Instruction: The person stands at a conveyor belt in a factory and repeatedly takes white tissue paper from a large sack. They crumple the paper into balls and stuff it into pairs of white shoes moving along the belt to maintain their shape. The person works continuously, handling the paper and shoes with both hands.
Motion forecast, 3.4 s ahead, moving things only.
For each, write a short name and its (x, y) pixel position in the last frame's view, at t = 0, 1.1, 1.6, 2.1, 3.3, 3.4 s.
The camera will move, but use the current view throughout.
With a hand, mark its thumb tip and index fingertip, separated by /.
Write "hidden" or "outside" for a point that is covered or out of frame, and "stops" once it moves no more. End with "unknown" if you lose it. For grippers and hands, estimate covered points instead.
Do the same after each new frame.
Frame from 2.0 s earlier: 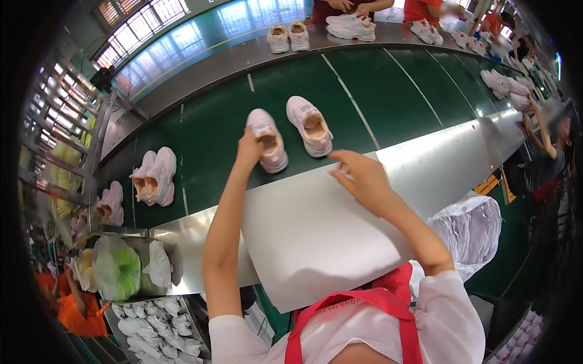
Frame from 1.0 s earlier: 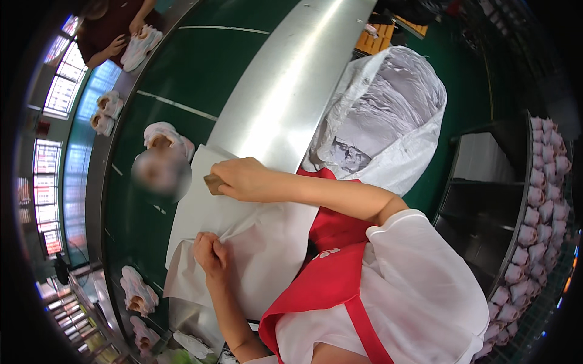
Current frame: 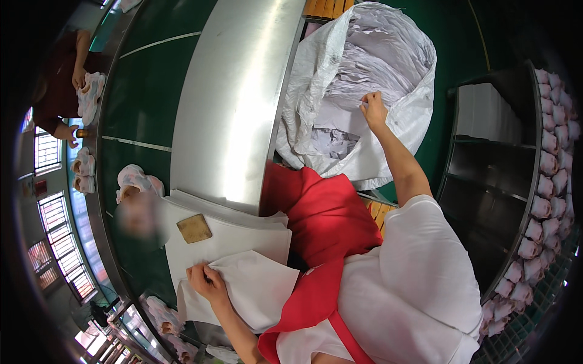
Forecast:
white paper sheet: (239, 289) (239, 290) (243, 289) (245, 291) (206, 350) (208, 346)
crinkled white tissue paper: hidden (342, 119) (338, 127) (327, 131) hidden hidden
left hand: (205, 267)/(208, 266) (204, 267)/(207, 267) (205, 265)/(207, 266) (211, 271)/(212, 277) outside/(150, 326) (164, 359)/(146, 320)
right hand: (363, 106)/(365, 99) (356, 120)/(353, 116) (350, 127)/(352, 120) (334, 109)/(340, 104) (222, 341)/(165, 304) (221, 338)/(181, 310)

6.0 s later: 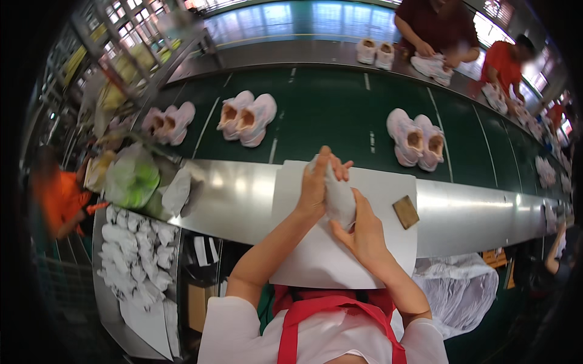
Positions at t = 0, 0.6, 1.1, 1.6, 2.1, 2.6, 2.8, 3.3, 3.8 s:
white paper sheet: (337, 196) (358, 194) (353, 136) (347, 129) (347, 131) (354, 144) hidden hidden hidden
white and pink sneaker: (257, 120) (277, 119) (337, 139) (342, 140) (346, 144) (351, 140) (352, 141) (356, 144) (368, 137)
white and pink sneaker: (234, 116) (247, 122) (300, 124) (313, 123) stops
left hand: (324, 146)/(330, 170) (269, 122)/(262, 120) (345, 114)/(340, 114) (344, 119)/(344, 117) (349, 117)/(350, 115) (350, 137)/(348, 128) (350, 147)/(348, 129) (358, 142)/(358, 128) (294, 142)/(275, 114)
right hand: (334, 224)/(352, 193) (362, 216)/(374, 195) (360, 151)/(371, 143) (358, 144)/(361, 130) (351, 146)/(356, 137) (353, 147)/(361, 140) (354, 147)/(363, 139) (364, 144)/(369, 128) (378, 141)/(380, 122)

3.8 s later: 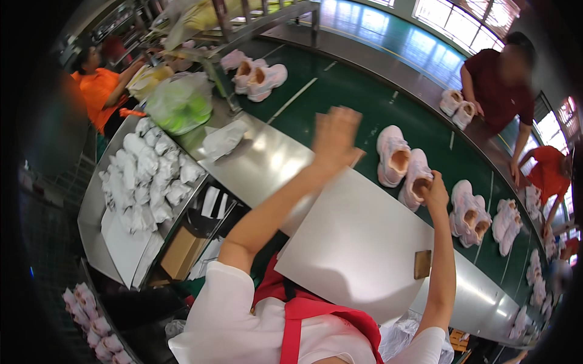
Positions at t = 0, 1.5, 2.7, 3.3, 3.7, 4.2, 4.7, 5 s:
brown rectangular block: (422, 264) (422, 264) (422, 264) (422, 264) (422, 264) (422, 252) (421, 252) (418, 263)
white and pink sneaker: (416, 179) (425, 185) (425, 185) (423, 185) (442, 185) stops
white and pink sneaker: (393, 156) (393, 156) (396, 164) (397, 164) (423, 169) stops
crumpled white paper wad: (224, 140) (382, 182) (413, 157) hidden hidden hidden hidden hidden
white paper sheet: hidden (349, 248) (349, 248) (349, 248) (349, 248) (345, 241) (312, 244) (318, 243)
left hand: (355, 152)/(353, 118) (386, 139)/(378, 161) (400, 164)/(403, 152) (394, 160)/(394, 147) (415, 179)/(416, 172) (384, 252)/(392, 252) (380, 250)/(382, 250) (379, 248)/(379, 248)
right hand: (422, 187)/(432, 171) (371, 202)/(386, 184) (409, 164)/(417, 158) (409, 199)/(436, 184) (426, 227)/(441, 218) (412, 255)/(419, 251) (414, 252)/(422, 250) (412, 319)/(411, 317)

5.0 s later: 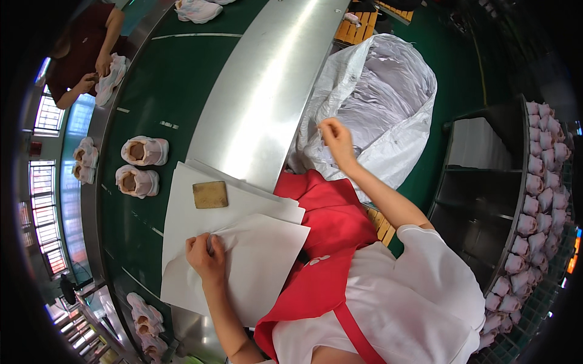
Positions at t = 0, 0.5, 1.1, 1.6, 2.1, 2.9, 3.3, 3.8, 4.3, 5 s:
white paper sheet: (239, 268) (232, 274) (231, 276) (232, 276) (235, 274) (244, 266) (254, 278) (207, 286) (204, 248) (231, 289)
crinkled white tissue paper: hidden hidden hidden hidden (350, 133) (346, 142) (170, 273) hidden hidden hidden
left hand: (212, 237)/(211, 238) (207, 241)/(208, 242) (206, 242)/(206, 243) (206, 242)/(205, 243) (206, 239)/(206, 241) (225, 248)/(224, 251) (215, 277)/(199, 279) (164, 300)/(130, 293) (211, 278)/(154, 260) (196, 292)/(187, 257)
right hand: (320, 128)/(318, 128) (364, 124)/(366, 119) (364, 116)/(368, 110) (361, 124)/(364, 122) (362, 137)/(361, 128) (342, 99)/(358, 105) (217, 280)/(215, 263) (209, 302)/(138, 276) (172, 277)/(155, 254) (252, 320)/(237, 328)

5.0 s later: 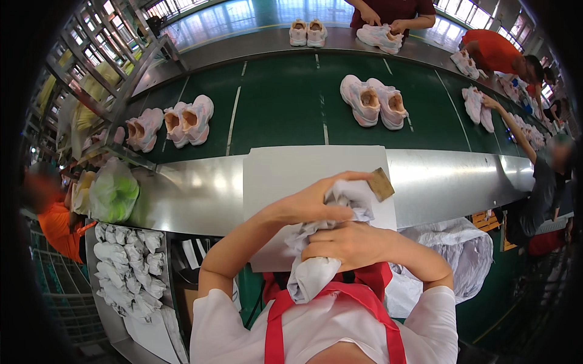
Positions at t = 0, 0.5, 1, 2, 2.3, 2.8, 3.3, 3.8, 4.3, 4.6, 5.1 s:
brown rectangular block: (381, 184) (381, 184) (381, 184) (381, 184) (381, 184) (379, 181) (381, 174) (380, 171) (384, 181) stops
white paper sheet: (330, 232) (347, 185) (331, 170) (393, 175) (418, 185) (441, 181) stops
white paper sheet: (301, 182) (301, 182) (301, 182) (301, 182) (301, 182) (301, 182) (315, 206) (302, 227) (303, 216) (297, 215) (295, 215)
left hand: (354, 207)/(368, 187) (337, 179)/(344, 159) (327, 150)/(313, 145) (308, 295)/(337, 263) (359, 363)/(393, 353) (346, 352)/(367, 356) (348, 193)/(353, 188) (338, 190)/(344, 188) (338, 188)/(339, 185) (335, 185)/(334, 184) (335, 185)/(332, 183)
right hand: (323, 265)/(310, 256) (337, 204)/(349, 168) (313, 203)/(334, 156) (389, 200)/(404, 183) (416, 204)/(435, 188) (381, 189)/(394, 175) (377, 184)/(382, 176) (381, 177)/(391, 164) (422, 263)/(427, 262) (420, 266)/(426, 264) (427, 265)/(434, 264)

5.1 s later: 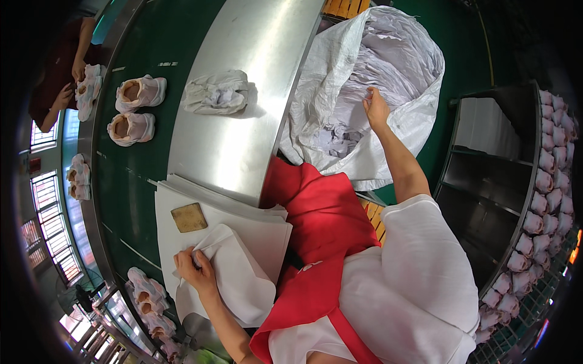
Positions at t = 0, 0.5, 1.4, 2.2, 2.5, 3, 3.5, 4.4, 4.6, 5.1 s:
white paper sheet: (228, 273) (229, 272) (230, 270) (221, 329) (212, 328) (186, 350) (175, 313) (168, 310) (161, 304) (160, 299)
crinkled white tissue paper: hidden hidden (346, 115) (112, 214) (156, 319) (132, 328) hidden hidden hidden hidden
right hand: (366, 101)/(370, 92) (366, 103)/(369, 94) (367, 127)/(374, 121) (184, 221)/(163, 223) (188, 298)/(180, 294) (209, 344)/(141, 328) (174, 319)/(142, 296) (187, 327)/(160, 321) (181, 312)/(155, 291) (189, 304)/(153, 285)

